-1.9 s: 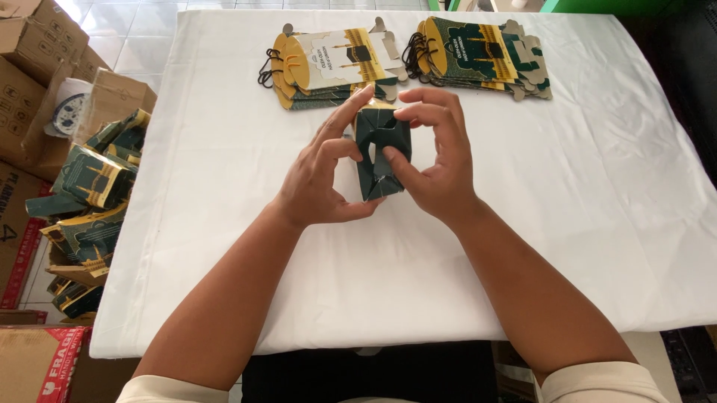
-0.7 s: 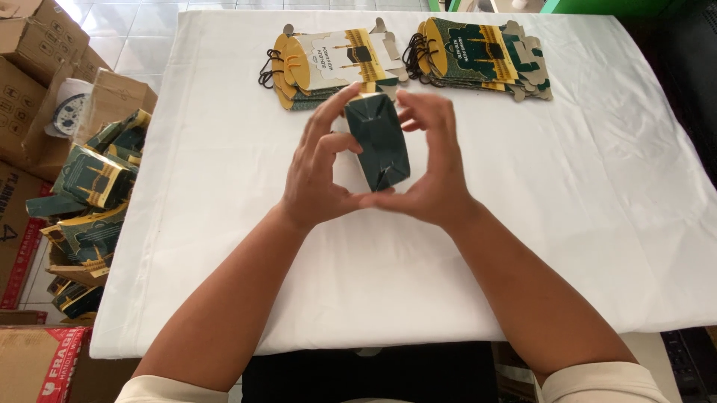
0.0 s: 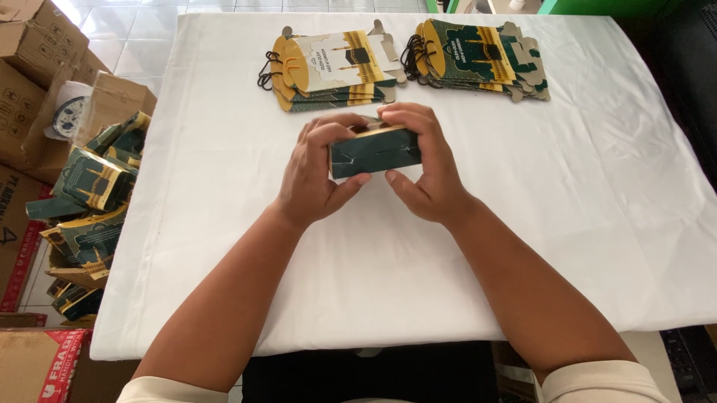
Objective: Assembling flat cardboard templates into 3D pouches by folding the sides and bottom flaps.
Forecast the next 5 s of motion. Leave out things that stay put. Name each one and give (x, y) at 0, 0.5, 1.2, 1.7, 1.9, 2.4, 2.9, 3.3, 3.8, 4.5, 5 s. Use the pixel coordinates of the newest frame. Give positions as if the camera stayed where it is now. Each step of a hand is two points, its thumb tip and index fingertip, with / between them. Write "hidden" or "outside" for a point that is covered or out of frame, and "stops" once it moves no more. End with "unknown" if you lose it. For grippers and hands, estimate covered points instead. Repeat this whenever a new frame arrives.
green and gold cardboard pouch: (374, 150) (373, 153) (351, 86) (407, 92) (381, 130) (372, 131) (373, 140) (375, 142) (378, 144) (377, 143) (370, 138)
left hand: (375, 181)/(352, 136) (369, 182)/(357, 137) (308, 113)/(269, 101) (366, 145)/(316, 102) (382, 159)/(328, 89) (385, 176)/(341, 95) (385, 182)/(353, 105) (381, 187)/(354, 104) (385, 187)/(358, 106) (394, 189)/(354, 101) (392, 175)/(316, 84)
right hand: (385, 167)/(386, 117) (379, 169)/(382, 136) (372, 177)/(373, 177) (421, 111)/(442, 80) (393, 143)/(411, 94) (400, 162)/(431, 73) (389, 163)/(400, 174) (392, 173)/(400, 175) (402, 173)/(403, 168) (428, 131)/(428, 129) (401, 135)/(403, 119)

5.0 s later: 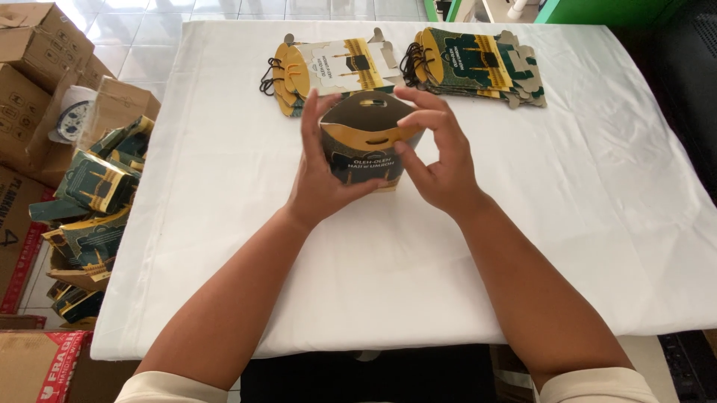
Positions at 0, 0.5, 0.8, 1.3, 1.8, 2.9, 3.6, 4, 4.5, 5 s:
green and gold cardboard pouch: (369, 142) (367, 148) (368, 148) (369, 147) (367, 148) (372, 148) (369, 162) (370, 162) (247, 84) outside
left hand: (390, 179)/(316, 90) (352, 147)/(348, 126) (352, 148)/(347, 134) (351, 147)/(337, 136) (340, 135)/(316, 108) (362, 156)/(366, 129) (362, 150)/(360, 146) (367, 155)/(357, 146) (263, 130)/(237, 101) outside
right hand: (398, 140)/(400, 125) (395, 145)/(391, 121) (388, 149)/(381, 129) (394, 144)/(393, 123) (406, 151)/(425, 86) (385, 144)/(394, 122) (371, 153)/(377, 147) (376, 146)/(382, 147) (433, 124)/(404, 109) (374, 154)/(367, 153)

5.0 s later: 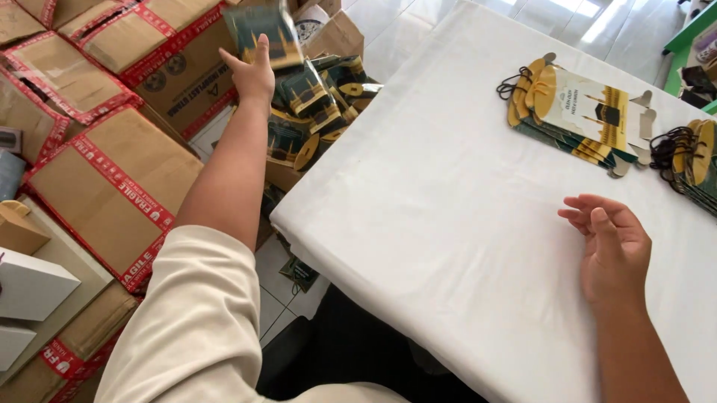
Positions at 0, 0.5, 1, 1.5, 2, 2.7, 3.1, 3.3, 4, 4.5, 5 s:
green and gold cardboard pouch: (263, 34) (388, 105) stops
green and gold cardboard pouch: (706, 162) (706, 162) (706, 162) outside (550, 148) (581, 198) (575, 202) (568, 207) (606, 190) (603, 185) (583, 199)
left hand: (262, 38)/(219, 50) (510, 102)/(509, 76) (570, 221)/(568, 199) (574, 212)/(572, 191) (573, 145)/(560, 86) (594, 208)/(583, 188) (596, 209)/(583, 196) (592, 207)/(580, 190) (580, 219)/(646, 152) (593, 248)/(628, 155) (600, 209)/(624, 192)
right hand: (596, 209)/(583, 202) (594, 204)/(595, 202) outside outside (607, 214)/(611, 199) (638, 223)/(670, 209) (630, 218)/(667, 213) (630, 219)/(645, 230) (644, 225)/(659, 231) (675, 219)/(705, 189) (656, 228)/(653, 206)

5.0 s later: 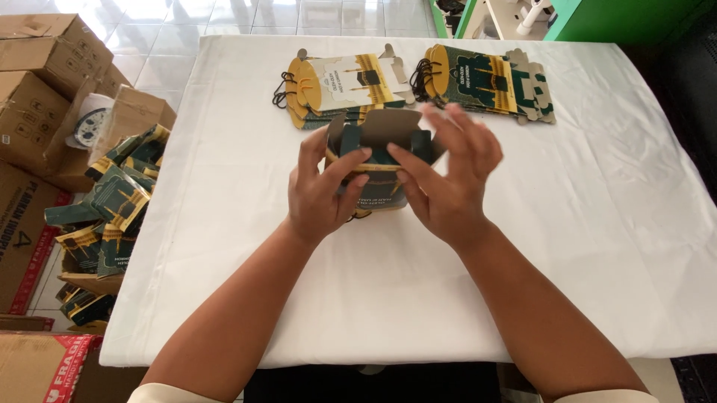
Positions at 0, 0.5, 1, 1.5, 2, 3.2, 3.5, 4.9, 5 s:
green and gold cardboard pouch: (378, 160) (375, 164) (371, 163) (369, 155) (384, 152) (386, 153) (370, 151) (386, 143) (384, 143)
left hand: (362, 177)/(366, 154) (352, 175)/(361, 165) (337, 169)/(356, 161) (346, 153)/(365, 135) (383, 202)/(379, 165) (375, 198)/(376, 181) (344, 170)/(309, 104) (383, 185)/(380, 162) (383, 185)/(380, 164)
right hand: (399, 171)/(390, 153) (393, 174)/(382, 167) (403, 168)/(400, 159) (381, 195)/(397, 169) (392, 208)/(404, 147) (383, 195)/(383, 172) (382, 188)/(403, 157) (391, 181)/(402, 167) (390, 179)/(393, 175)

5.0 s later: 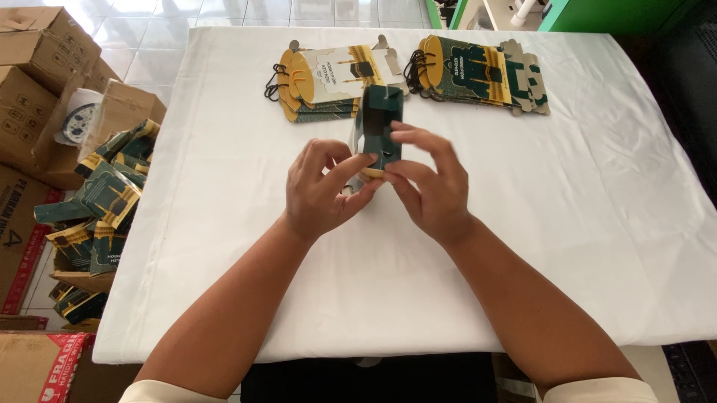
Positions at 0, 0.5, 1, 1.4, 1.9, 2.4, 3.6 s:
green and gold cardboard pouch: (379, 134) (376, 132) (372, 132) (381, 150) (383, 156) (383, 157) (375, 142)
left hand: (378, 177)/(375, 156) (376, 180)/(366, 170) (373, 165)/(341, 151) (360, 168)/(349, 150) (371, 173)/(346, 161) (372, 180)/(347, 171) (371, 162)/(369, 130)
right hand: (384, 171)/(388, 167) (380, 177)/(378, 173) (385, 195)/(367, 157) (415, 146)/(407, 140) (379, 161)/(386, 162) (378, 165)/(393, 168) (420, 150)/(390, 127)

